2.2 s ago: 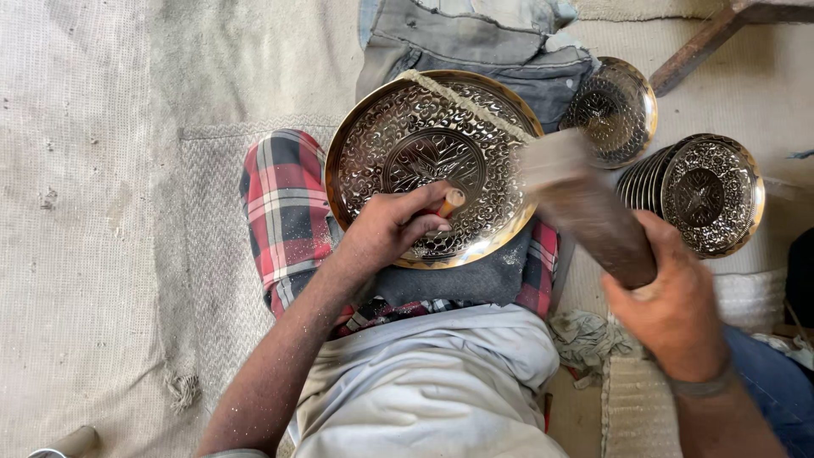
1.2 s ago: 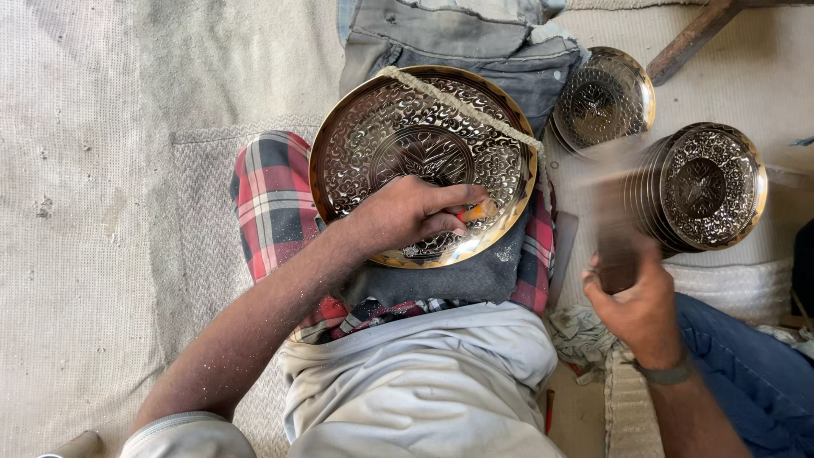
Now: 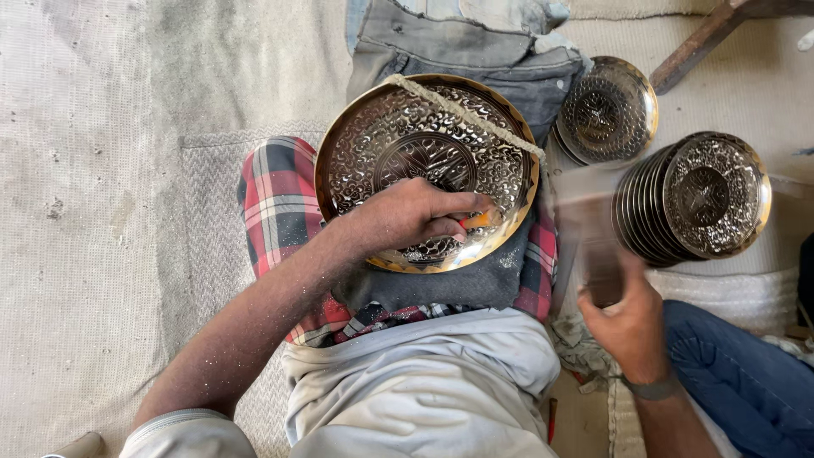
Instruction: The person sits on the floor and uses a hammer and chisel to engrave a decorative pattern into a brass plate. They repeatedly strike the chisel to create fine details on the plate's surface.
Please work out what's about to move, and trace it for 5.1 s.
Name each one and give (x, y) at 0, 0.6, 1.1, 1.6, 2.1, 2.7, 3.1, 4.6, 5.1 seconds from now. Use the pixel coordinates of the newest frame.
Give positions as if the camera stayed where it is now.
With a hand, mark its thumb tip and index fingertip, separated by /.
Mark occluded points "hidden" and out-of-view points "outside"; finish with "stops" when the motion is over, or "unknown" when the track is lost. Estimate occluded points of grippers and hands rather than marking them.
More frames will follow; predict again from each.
orange-handled chisel: (473, 220) (476, 223) (477, 226) (476, 227) (475, 224) (477, 222) (474, 224) (396, 203) (401, 208)
flat wooden mallet: (598, 248) (622, 250) (566, 256) (604, 269) (596, 246) (581, 241) (572, 256) (600, 280) (614, 265)
left hand: (465, 241)/(492, 203) (466, 243)/(496, 203) (466, 245)/(499, 208) (461, 243)/(499, 213) (467, 243)/(493, 204) (469, 242)/(490, 201) (466, 241)/(490, 204) (386, 211)/(385, 185) (396, 228)/(392, 195)
right hand: (585, 289)/(610, 247) (584, 286)/(613, 247) (581, 301)/(599, 261) (579, 304)/(615, 266) (582, 295)/(611, 252) (594, 282)/(606, 239) (589, 304)/(605, 252) (571, 302)/(605, 305) (568, 305)/(599, 301)

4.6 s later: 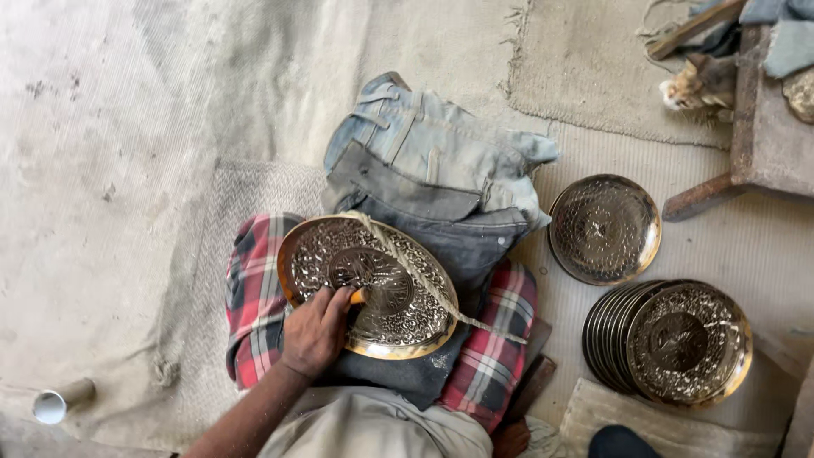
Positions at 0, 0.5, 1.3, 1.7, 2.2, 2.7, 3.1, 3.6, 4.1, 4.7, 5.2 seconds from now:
large engraved brass plate: (368, 286) (368, 286) (361, 322) (368, 327) stops
orange-handled chisel: (355, 298) (351, 313) (273, 269) (272, 323) (375, 346) (389, 352) (380, 353) (386, 349) (382, 350) (383, 353) (389, 351)
flat wooden mallet: (530, 392) (542, 387) outside outside outside outside outside outside outside outside outside
left hand: (346, 301)/(347, 282) (346, 326)/(343, 305) (286, 289)/(280, 281) (276, 339)/(274, 328) (374, 365)/(380, 333) (382, 367)/(395, 340) (379, 366)/(392, 341) (379, 365)/(394, 335) (377, 368)/(390, 337) (378, 368)/(395, 341) (379, 366)/(398, 339)
right hand: (522, 381)/(555, 390) (520, 381)/(551, 384) (433, 339)/(435, 328) (544, 361)/(552, 357) (531, 427)/(545, 422) (476, 457)/(484, 449) (494, 443)/(467, 414) (476, 452)/(492, 445) (469, 443)/(488, 446) (466, 450)/(498, 438) (468, 449)/(512, 428)

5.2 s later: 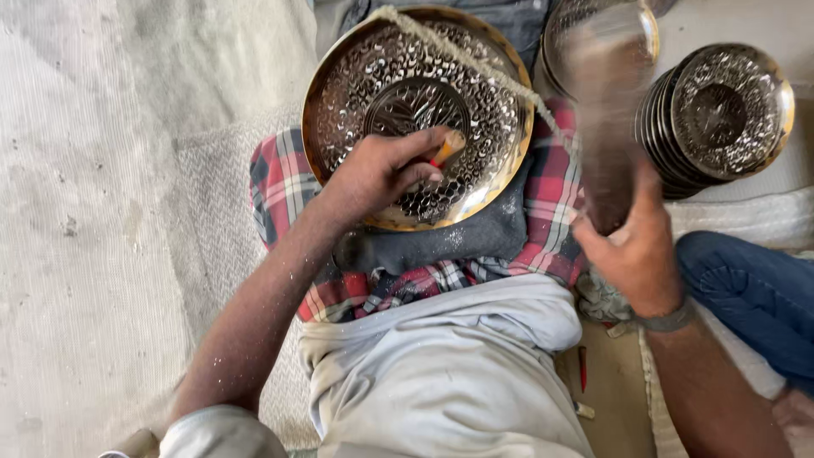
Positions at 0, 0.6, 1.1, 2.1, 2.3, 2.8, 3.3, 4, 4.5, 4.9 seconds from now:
orange-handled chisel: (445, 151) (444, 149) (445, 154) (454, 162) (453, 160) (445, 149) (451, 147) (450, 149) (449, 153) (417, 155)
flat wooden mallet: (608, 134) (627, 129) (550, 171) (573, 166) (586, 159) (576, 166) (569, 145) (563, 161) (559, 165) (692, 195)
left hand: (440, 178)/(451, 131) (442, 181)/(453, 129) (443, 182)/(456, 136) (447, 186)/(464, 138) (447, 185)/(466, 138) (442, 176)/(444, 128) (446, 170)/(451, 121) (447, 175)/(456, 123) (447, 178)/(462, 130) (428, 187)/(419, 141)
right hand: (579, 217)/(626, 136) (592, 199)/(659, 133) (584, 227)/(591, 152) (582, 219)/(604, 158) (584, 223)/(613, 167) (588, 222)/(604, 170) (600, 198)/(608, 135) (592, 219)/(602, 160) (581, 227)/(596, 167) (567, 205)/(625, 159)

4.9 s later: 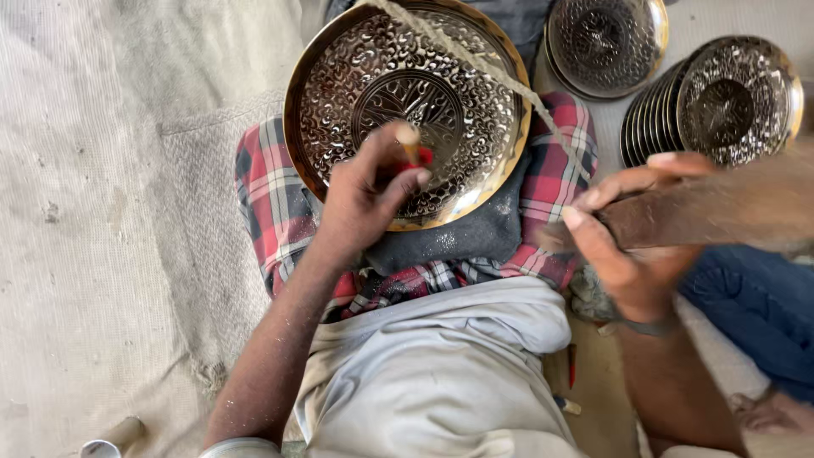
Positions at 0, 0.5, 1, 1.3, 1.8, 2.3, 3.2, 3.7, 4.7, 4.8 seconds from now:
orange-handled chisel: (412, 149) (426, 183) (429, 185) (436, 183) (434, 177) (407, 177) (409, 186) stops
flat wooden mallet: (700, 212) (545, 171) (568, 167) (655, 212) (554, 166) (667, 166) (552, 120) (526, 156) (542, 169) (531, 190)
left hand: (423, 182)/(415, 134) (425, 205)/(430, 156) (427, 208)/(435, 162) (432, 209)/(439, 162) (433, 206)/(439, 157) (416, 198)/(404, 152) (415, 212)/(402, 166) (413, 211)/(404, 165) (416, 219)/(410, 172) (414, 217)/(408, 170)
right hand: (565, 207)/(627, 162) (592, 201)/(552, 158) (596, 236)/(610, 157) (560, 198)/(678, 161) (595, 224)/(589, 161) (574, 217)/(624, 173) (563, 191)/(585, 123) (583, 207)/(570, 144) (583, 227)/(577, 151) (596, 237)/(564, 170)

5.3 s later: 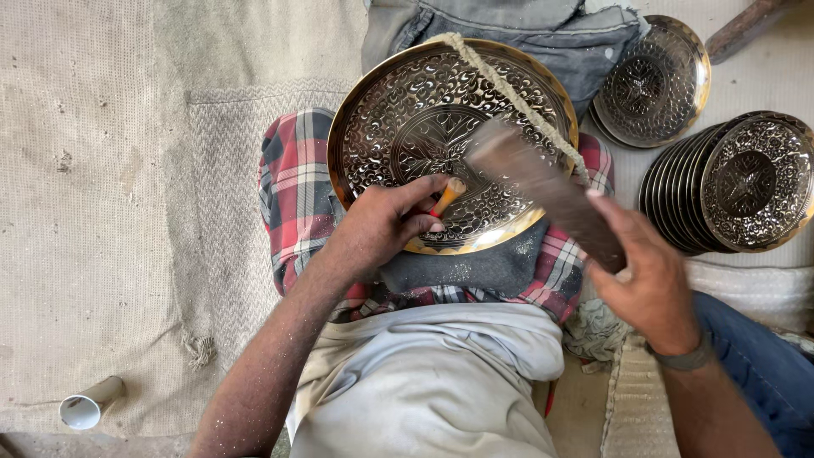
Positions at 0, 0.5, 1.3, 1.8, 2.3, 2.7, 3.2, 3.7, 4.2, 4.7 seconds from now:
orange-handled chisel: (445, 198) (444, 199) (489, 206) (486, 211) (484, 211) (483, 211) (400, 199) (391, 198) (391, 196) (398, 203)
flat wooden mallet: (557, 201) (550, 222) (616, 233) (633, 233) (586, 245) (639, 242) (707, 222) (548, 159) (502, 161) (530, 171)
left hand: (441, 227)/(448, 177) (437, 224)/(446, 175) (476, 229)/(504, 188) (469, 227)/(501, 192) (466, 229)/(499, 196) (465, 224)/(497, 188) (418, 213)/(393, 180) (411, 215)/(382, 184) (408, 213)/(384, 181) (408, 213)/(388, 180)
right hand: (587, 261)/(597, 192) (590, 282)/(593, 220) (593, 284)/(620, 239) (590, 286)/(618, 246) (594, 294)/(621, 243) (612, 279)/(640, 239) (559, 222)/(624, 181) (576, 179)/(528, 137) (556, 211)/(515, 133) (565, 196)/(506, 146)

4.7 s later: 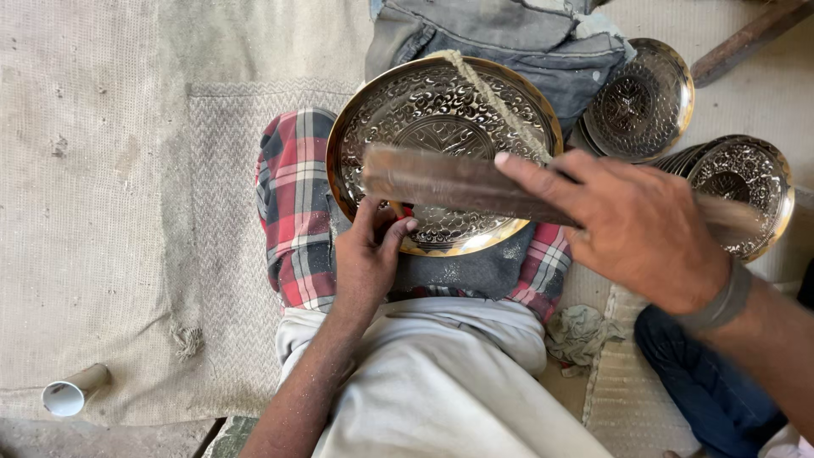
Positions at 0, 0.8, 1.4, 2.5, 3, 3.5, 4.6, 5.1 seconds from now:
orange-handled chisel: (399, 211) (482, 201) (495, 212) (493, 206) (481, 213) (480, 213) (472, 210) (472, 215)
flat wooden mallet: (528, 191) (587, 258) (587, 258) (692, 266) (701, 261) (574, 248) (590, 239) (615, 232)
left hand: (409, 222)/(391, 188) (472, 220)/(501, 180) (480, 234)/(515, 197) (480, 225)/(511, 192) (466, 233)/(494, 194) (466, 232)/(496, 195) (465, 232)/(490, 191) (461, 233)/(485, 195)
right hand: (560, 216)/(507, 167) (551, 298)/(592, 267) (590, 297)/(626, 263) (589, 295)/(625, 267) (593, 282)/(632, 259) (587, 285)/(620, 248) (584, 293)/(613, 250) (583, 286)/(605, 244)

